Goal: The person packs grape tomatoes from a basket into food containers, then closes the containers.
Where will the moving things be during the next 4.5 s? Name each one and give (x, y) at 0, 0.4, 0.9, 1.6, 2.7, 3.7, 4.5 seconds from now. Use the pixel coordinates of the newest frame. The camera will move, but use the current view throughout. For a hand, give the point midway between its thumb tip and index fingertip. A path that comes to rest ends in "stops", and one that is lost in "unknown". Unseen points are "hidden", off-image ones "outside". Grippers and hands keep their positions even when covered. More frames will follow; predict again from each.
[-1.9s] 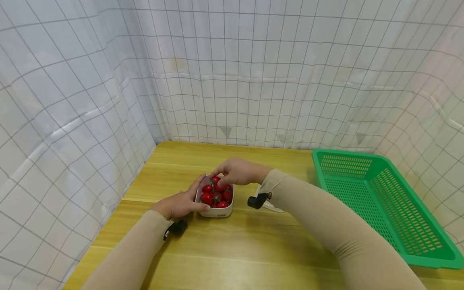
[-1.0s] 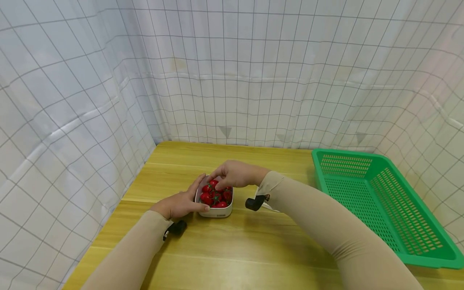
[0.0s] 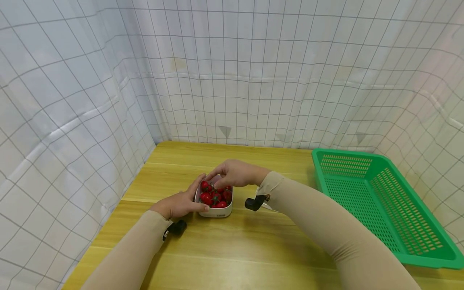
translucent square plastic lid: (270, 202) (270, 202) (270, 202) (270, 202) (280, 193) stops
left hand: (199, 189) (199, 189) (201, 182) (248, 177) (256, 189) (252, 190) (251, 191)
right hand: (203, 184) (219, 176) (257, 174) (276, 189) (283, 204) (283, 204) (281, 201)

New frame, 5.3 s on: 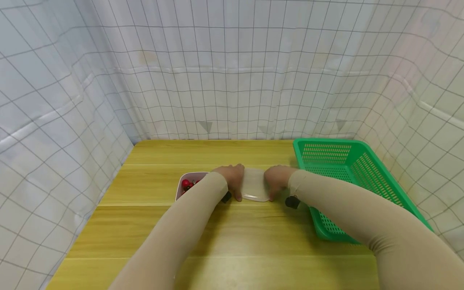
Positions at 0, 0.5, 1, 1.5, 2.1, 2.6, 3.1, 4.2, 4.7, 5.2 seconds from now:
translucent square plastic lid: (255, 184) (254, 183) (255, 168) (250, 155) (230, 151) (209, 150) (198, 154) (190, 162) (192, 172) (193, 178)
left hand: (234, 186) (237, 182) (238, 168) (233, 154) (212, 145) (190, 144) (176, 144) (168, 166) (171, 174) (172, 184)
right hand: (265, 194) (263, 191) (257, 166) (252, 152) (235, 142) (215, 141) (204, 141) (198, 161) (199, 172) (200, 183)

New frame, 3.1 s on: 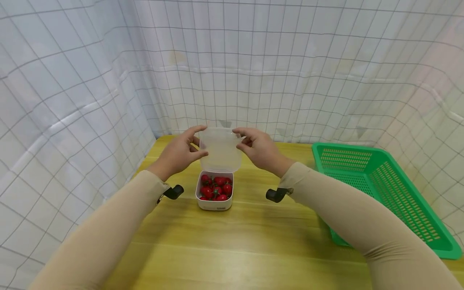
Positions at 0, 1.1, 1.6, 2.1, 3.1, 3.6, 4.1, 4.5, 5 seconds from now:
translucent square plastic lid: (220, 150) (212, 158) (214, 167) (214, 173) (215, 181) stops
left hand: (200, 140) (192, 160) (194, 168) (194, 177) (193, 191) (193, 191) (198, 183) stops
right hand: (227, 138) (220, 157) (220, 168) (220, 178) (221, 194) (218, 184) (219, 180) unknown

